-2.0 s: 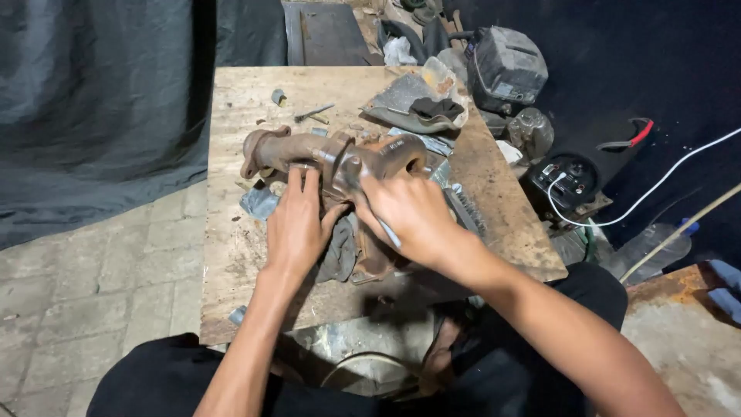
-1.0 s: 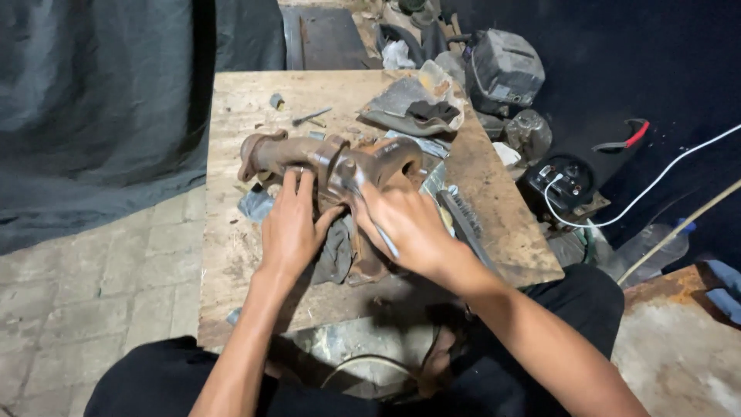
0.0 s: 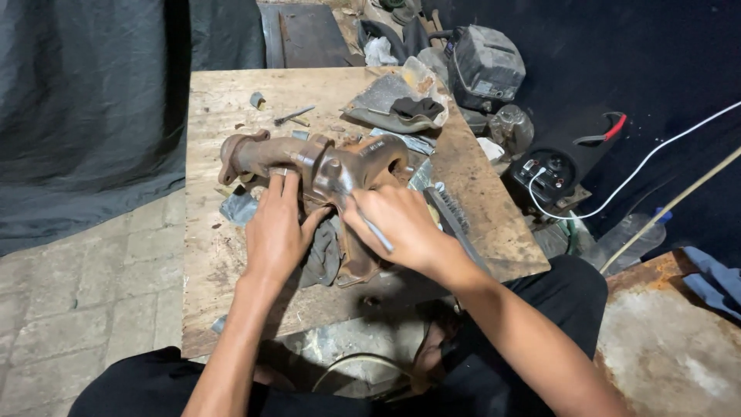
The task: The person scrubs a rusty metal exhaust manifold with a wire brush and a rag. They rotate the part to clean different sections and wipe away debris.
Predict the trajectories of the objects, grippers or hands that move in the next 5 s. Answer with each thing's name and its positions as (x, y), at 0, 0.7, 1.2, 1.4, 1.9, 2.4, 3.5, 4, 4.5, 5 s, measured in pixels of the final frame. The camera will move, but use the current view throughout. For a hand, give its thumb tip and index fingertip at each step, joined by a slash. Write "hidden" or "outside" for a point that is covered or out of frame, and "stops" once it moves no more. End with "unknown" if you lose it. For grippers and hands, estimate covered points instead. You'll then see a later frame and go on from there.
small thin silver-handled wire brush: (366, 220) (351, 179) (342, 182) (363, 190) (376, 195) (363, 181) (339, 201) (349, 201) (355, 187) (356, 187)
right hand: (348, 207)/(369, 220) (326, 177)/(347, 181) (322, 178)/(346, 185) (346, 190)/(368, 194) (346, 189)/(375, 204) (342, 184)/(367, 202) (321, 180)/(338, 187) (326, 183)/(344, 191) (321, 173)/(343, 188) (327, 174)/(352, 197)

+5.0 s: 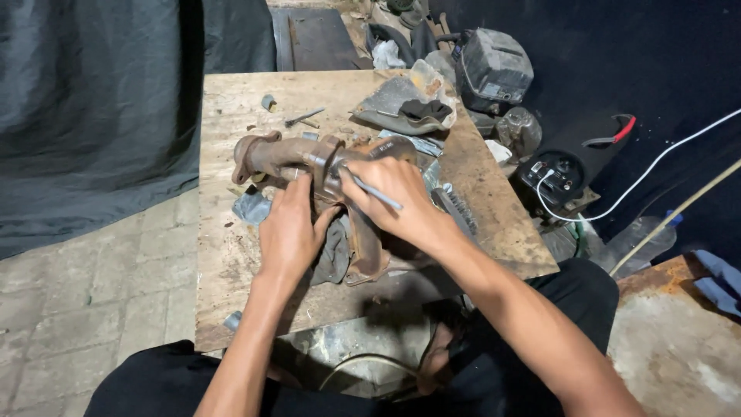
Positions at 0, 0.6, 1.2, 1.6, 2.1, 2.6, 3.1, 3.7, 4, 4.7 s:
small thin silver-handled wire brush: (367, 186) (386, 197) (384, 197) (384, 216) (382, 216) (380, 213) (378, 209) (370, 194) (385, 211) (373, 199)
right hand: (339, 174)/(363, 196) (357, 186)/(387, 212) (351, 183)/(378, 208) (356, 195)/(377, 212) (359, 194)/(377, 205) (350, 194)/(371, 203) (346, 193)/(376, 211) (336, 176)/(363, 197) (354, 191)/(382, 213) (340, 179)/(368, 201)

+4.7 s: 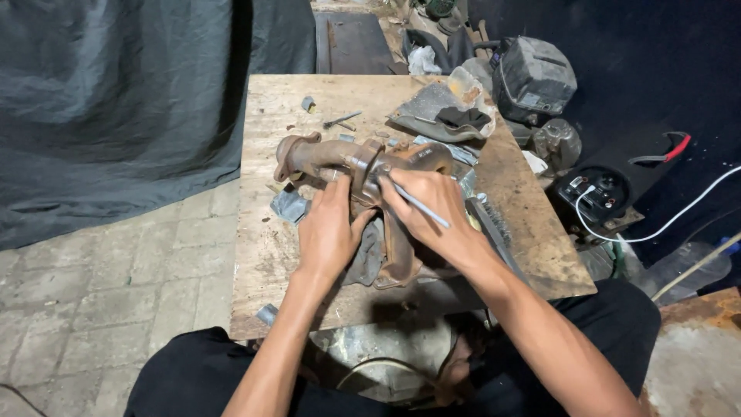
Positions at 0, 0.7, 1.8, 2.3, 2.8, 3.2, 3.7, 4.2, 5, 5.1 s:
small thin silver-handled wire brush: (413, 200) (416, 205) (423, 193) (526, 223) (518, 239) (477, 242) (435, 223) (412, 211) (425, 212) (415, 208)
right hand: (381, 180)/(408, 202) (387, 184)/(408, 207) (388, 175)/(417, 199) (478, 208)/(489, 204) (511, 222)/(492, 218) (482, 223)/(466, 233) (420, 222)/(419, 212) (395, 195)/(392, 197) (408, 200)/(402, 201) (400, 194)/(393, 197)

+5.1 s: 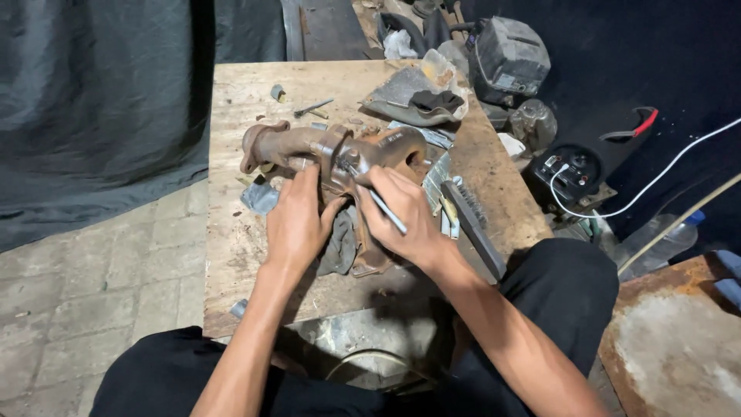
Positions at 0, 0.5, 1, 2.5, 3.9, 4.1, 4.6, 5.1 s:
small thin silver-handled wire brush: (376, 198) (373, 206) (375, 219) (378, 222) (379, 222) (361, 211) (377, 203) (380, 193)
right hand: (360, 185)/(354, 188) (359, 208)/(341, 200) (364, 218)/(341, 210) (372, 207)/(358, 208) (369, 217)/(375, 211) (347, 199)/(354, 195) (359, 186)/(361, 197) (357, 174)/(369, 201)

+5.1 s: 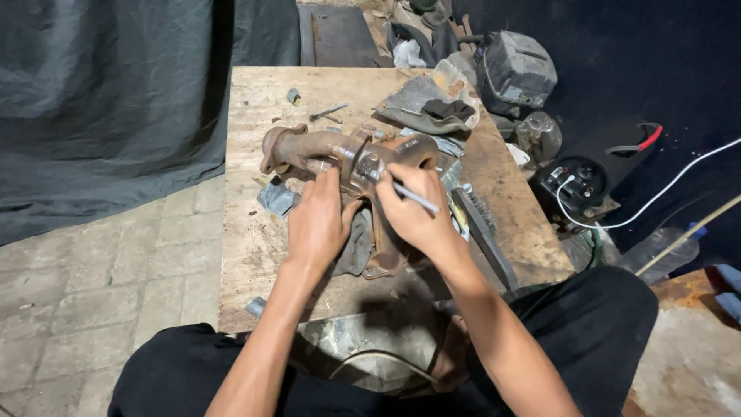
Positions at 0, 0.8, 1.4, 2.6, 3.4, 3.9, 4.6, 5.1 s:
small thin silver-handled wire brush: (403, 191) (398, 190) (396, 192) (391, 209) (407, 210) (411, 205) (399, 191) (403, 195)
right hand: (382, 172)/(392, 199) (375, 174)/(387, 194) (375, 172)/(388, 200) (370, 183)/(381, 205) (384, 192)/(378, 203) (398, 188)/(380, 191) (396, 172)/(390, 192) (404, 173)/(391, 192)

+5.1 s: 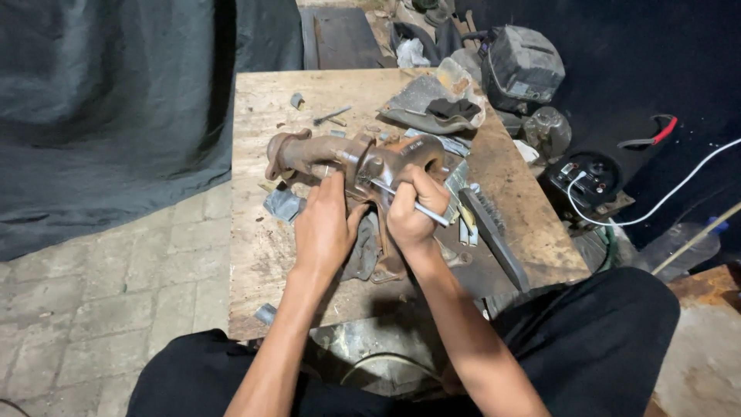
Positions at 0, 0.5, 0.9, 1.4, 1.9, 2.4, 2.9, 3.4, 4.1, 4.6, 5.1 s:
rusty metal exhaust manifold: (372, 173) (373, 173) (371, 173) (375, 174) (375, 173) (375, 174) (375, 173) (379, 172) (380, 171) (387, 164) (388, 170)
small thin silver-handled wire brush: (406, 200) (410, 201) (405, 207) (408, 211) (403, 217) (398, 225) (392, 229) (417, 242) (394, 249) (413, 233) (426, 235)
left hand: (364, 211)/(342, 181) (363, 211)/(342, 181) (363, 211)/(342, 182) (366, 210)/(343, 182) (362, 212)/(342, 185) (360, 217)/(343, 186) (355, 219)/(342, 181) (349, 219)/(340, 181) (368, 192)/(338, 131) (379, 186)/(335, 129) (377, 191)/(329, 139)
right hand: (407, 178)/(394, 198) (409, 183)/(399, 194) (404, 185)/(393, 202) (404, 186)/(394, 204) (397, 190)/(390, 214) (391, 195)/(387, 221) (386, 202)/(384, 224) (416, 210)/(403, 211) (383, 236)/(375, 235) (402, 224)/(393, 223) (414, 220)/(412, 215)

